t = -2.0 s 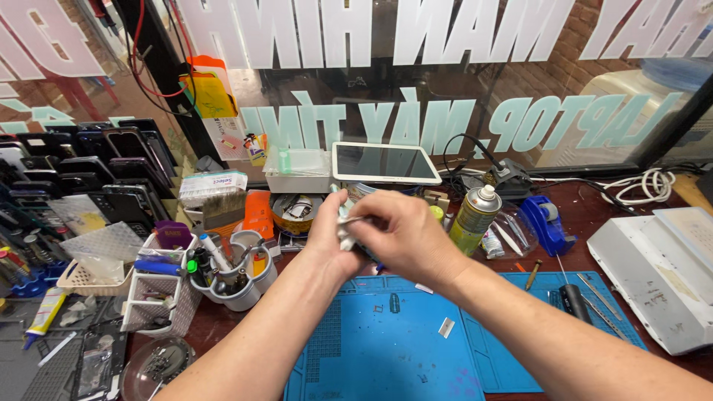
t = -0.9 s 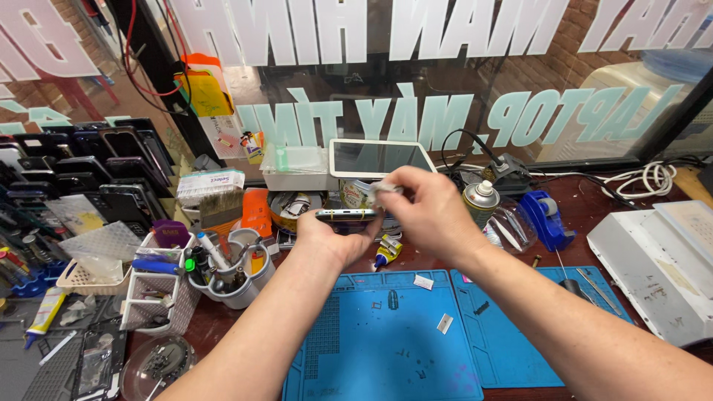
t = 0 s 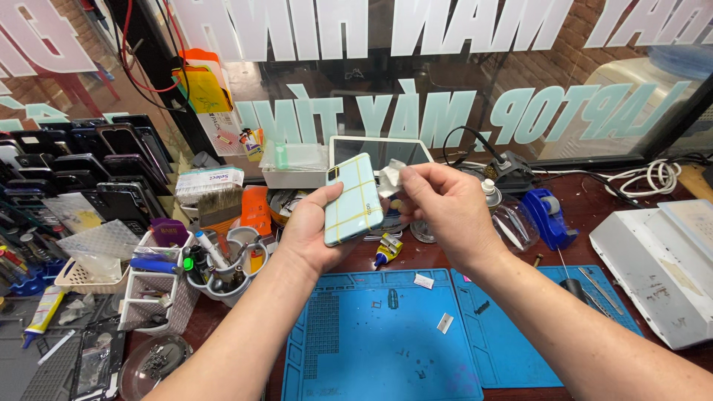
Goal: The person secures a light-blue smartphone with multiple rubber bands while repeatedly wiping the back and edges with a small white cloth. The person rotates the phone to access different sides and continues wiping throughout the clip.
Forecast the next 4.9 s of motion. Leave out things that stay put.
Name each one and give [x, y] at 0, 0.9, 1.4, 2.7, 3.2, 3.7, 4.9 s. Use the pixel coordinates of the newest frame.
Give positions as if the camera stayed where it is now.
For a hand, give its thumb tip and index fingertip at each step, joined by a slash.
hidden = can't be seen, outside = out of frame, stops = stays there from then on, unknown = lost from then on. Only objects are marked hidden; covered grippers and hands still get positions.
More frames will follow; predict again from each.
light-blue smartphone: [352, 199] [374, 203] [373, 212] [375, 251] [377, 260] [367, 244] [389, 237]
small white cloth: [390, 179] [390, 164] [399, 183] [386, 181] [397, 178] [391, 179] [404, 193]
left hand: [340, 181]/[368, 178] [371, 191]/[378, 177] [380, 202]/[385, 189] [360, 195]/[415, 243] [376, 208]/[412, 246] [369, 192]/[397, 228] [399, 198]/[408, 218]
right hand: [401, 180]/[393, 187] [392, 168]/[390, 176] [400, 180]/[398, 192] [397, 188]/[389, 192] [397, 179]/[394, 183] [393, 182]/[394, 179] [408, 194]/[408, 193]

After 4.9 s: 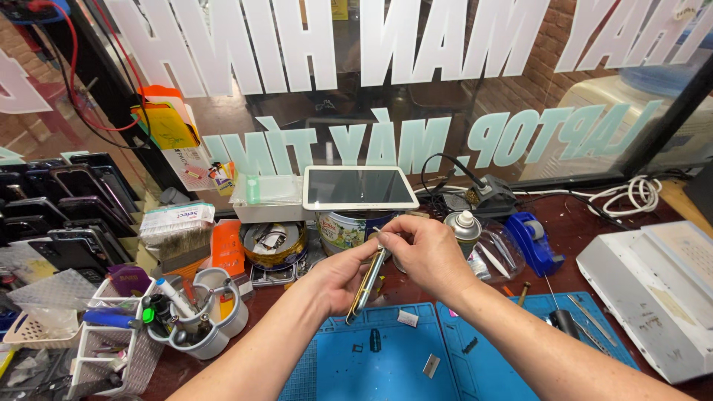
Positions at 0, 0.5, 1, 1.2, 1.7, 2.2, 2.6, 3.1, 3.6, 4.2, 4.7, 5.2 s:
light-blue smartphone: [367, 281] [348, 254] [338, 255] [335, 258] [336, 266] [332, 271] [325, 265] [329, 275] [325, 274] [325, 272] [332, 276] [336, 277]
small white cloth: [378, 236] [365, 233] [337, 236] [334, 234] [334, 222] [331, 220] [312, 237] [329, 222] [328, 224] [330, 249] [362, 228] [371, 208]
left hand: [375, 238]/[386, 259] [345, 239]/[363, 245] [333, 213]/[365, 236] [332, 216]/[366, 237] [335, 217]/[373, 242] [329, 229]/[367, 248] [327, 228]/[363, 244] [331, 230]/[370, 252] [333, 226]/[369, 254] [325, 230]/[363, 252] [331, 235]/[365, 262] [329, 232]/[372, 254]
right hand: [382, 238]/[383, 236] [367, 229]/[369, 226] [345, 242]/[346, 233] [340, 235]/[342, 228] [340, 227]/[344, 220] [334, 229]/[337, 223] [325, 230]/[328, 225] [331, 228]/[336, 223] [330, 231]/[333, 226] [342, 251]/[345, 244] [368, 229]/[369, 223] [375, 198]/[372, 203]

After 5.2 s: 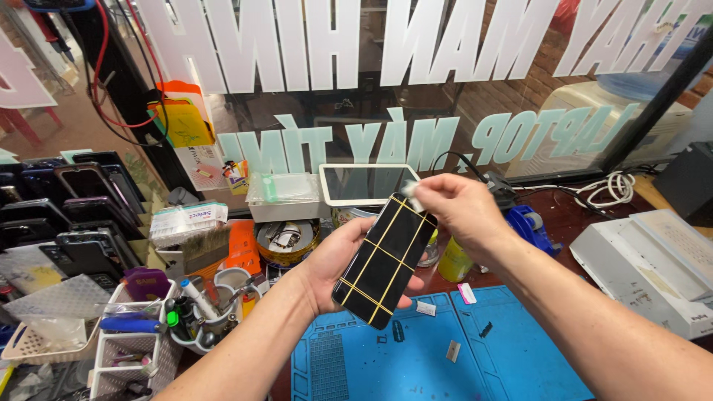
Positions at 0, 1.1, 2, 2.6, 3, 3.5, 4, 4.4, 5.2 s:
light-blue smartphone: [385, 261] [387, 266] [378, 245] [369, 246] [382, 224] [376, 241] [377, 248] [377, 241] [369, 231]
small white cloth: [411, 196] [416, 195] [375, 219] [364, 233] [345, 235] [358, 224] [391, 189] [381, 212] [363, 224]
left hand: [376, 219]/[420, 238] [382, 223]/[422, 243] [371, 209]/[403, 227] [370, 210]/[388, 227] [369, 189]/[388, 223] [368, 194]/[396, 214] [379, 197]/[404, 228] [381, 201]/[396, 230] [371, 193]/[380, 222]
right hand: [416, 186]/[411, 191] [420, 191]/[423, 195] [381, 228]/[384, 224] [370, 251]/[374, 246] [354, 242]/[358, 234] [366, 245]/[362, 234] [402, 204]/[399, 195] [399, 211]/[394, 202] [380, 228]/[374, 214]

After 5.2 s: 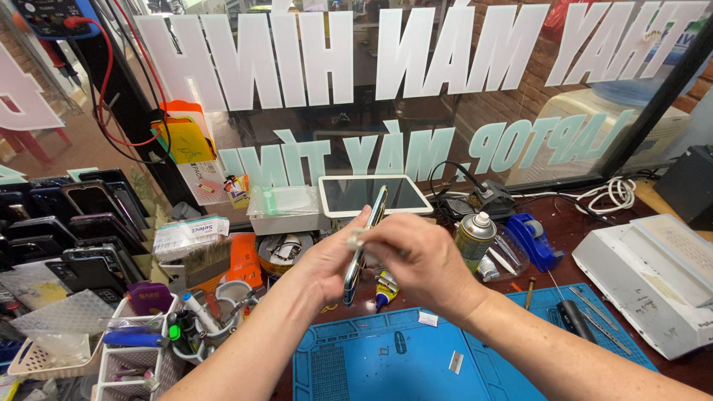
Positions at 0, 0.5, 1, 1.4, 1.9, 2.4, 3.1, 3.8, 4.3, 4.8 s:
light-blue smartphone: [364, 245] [380, 263] [388, 268] [389, 269] [388, 266] [389, 261] [376, 269] [366, 262] [373, 235] [352, 241]
small white cloth: [355, 238] [400, 198] [389, 201] [398, 199] [416, 193] [421, 182] [379, 221] [350, 237] [342, 251] [347, 257]
left hand: [365, 207]/[375, 236] [376, 239]/[386, 231] [395, 256]/[402, 237] [396, 255]/[402, 238] [376, 218]/[426, 236] [372, 213]/[421, 235] [381, 222]/[410, 243] [349, 211]/[389, 232] [352, 217]/[381, 231] [343, 224]/[369, 224]
right hand: [373, 242]/[366, 228] [404, 209]/[402, 203] [399, 206]/[395, 203] [402, 203]/[399, 205] [422, 195]/[415, 194] [417, 181]/[412, 186] [391, 220]/[385, 211] [360, 246]/[356, 239] [349, 261]/[350, 254] [354, 269]/[355, 260]

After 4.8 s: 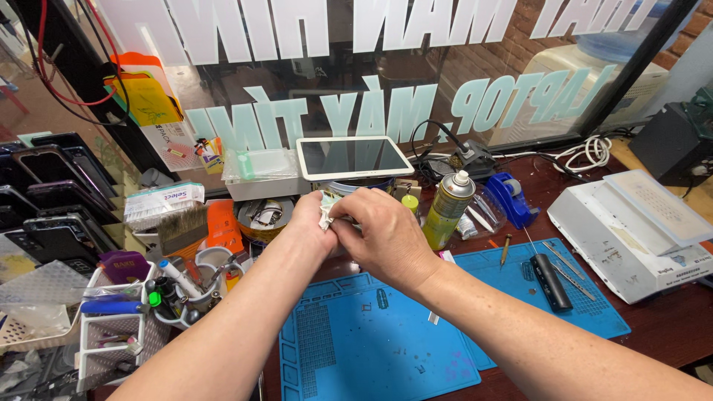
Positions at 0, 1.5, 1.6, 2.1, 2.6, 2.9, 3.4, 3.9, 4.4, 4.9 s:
light-blue smartphone: [334, 202] [322, 204] [323, 204] [335, 190] [340, 191] [351, 197] [353, 200] [358, 219] [348, 254] [345, 260]
small white cloth: [326, 214] [340, 211] [341, 212] [355, 200] [352, 204] [379, 175] [393, 176] [391, 166] [388, 226] [385, 274]
left hand: [324, 185]/[350, 183] [305, 192]/[336, 180] [303, 191]/[334, 181] [320, 166]/[354, 163] [325, 160]/[360, 160] [335, 164]/[379, 170] [340, 160]/[384, 173] [349, 175]/[393, 201] [352, 219]/[367, 224] [355, 225]/[355, 218]
right hand: [334, 226]/[334, 217] [353, 215]/[353, 207] [354, 215]/[355, 207] [360, 201]/[357, 195] [362, 203]/[364, 198] [382, 175]/[383, 172] [392, 164]/[394, 166] [395, 164]/[388, 162] [406, 217]/[406, 218] [366, 216]/[367, 208]

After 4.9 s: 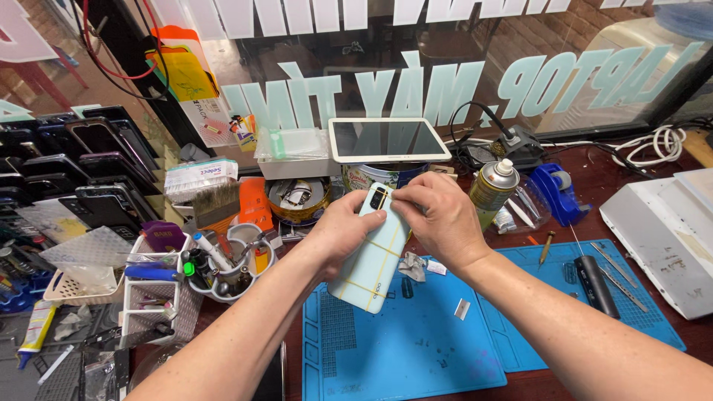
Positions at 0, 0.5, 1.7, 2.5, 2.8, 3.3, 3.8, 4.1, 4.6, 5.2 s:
light-blue smartphone: [371, 250] [360, 242] [254, 253] [279, 242] [311, 248] [344, 234] [360, 198] [372, 243] [344, 232] [390, 220]
yellow rubber band: hidden hidden [334, 241] [332, 231] [338, 190] [389, 173] [410, 180] [413, 199] [377, 179] [393, 165]
left hand: [384, 214]/[385, 206] [385, 199]/[385, 198] [265, 211]/[270, 209] [283, 196]/[291, 202] [324, 203]/[326, 193] [362, 183]/[371, 184] [368, 139]/[384, 144] [405, 190]/[418, 201] [357, 177]/[373, 184] [371, 161]/[381, 144]
right hand: [396, 206]/[399, 197] [405, 186]/[407, 187] [344, 240]/[348, 235] [340, 224]/[342, 228] [338, 179]/[340, 182] [408, 150]/[407, 154] [440, 188]/[423, 188] [397, 139]/[377, 148] [397, 195]/[384, 175] [420, 159]/[411, 146]

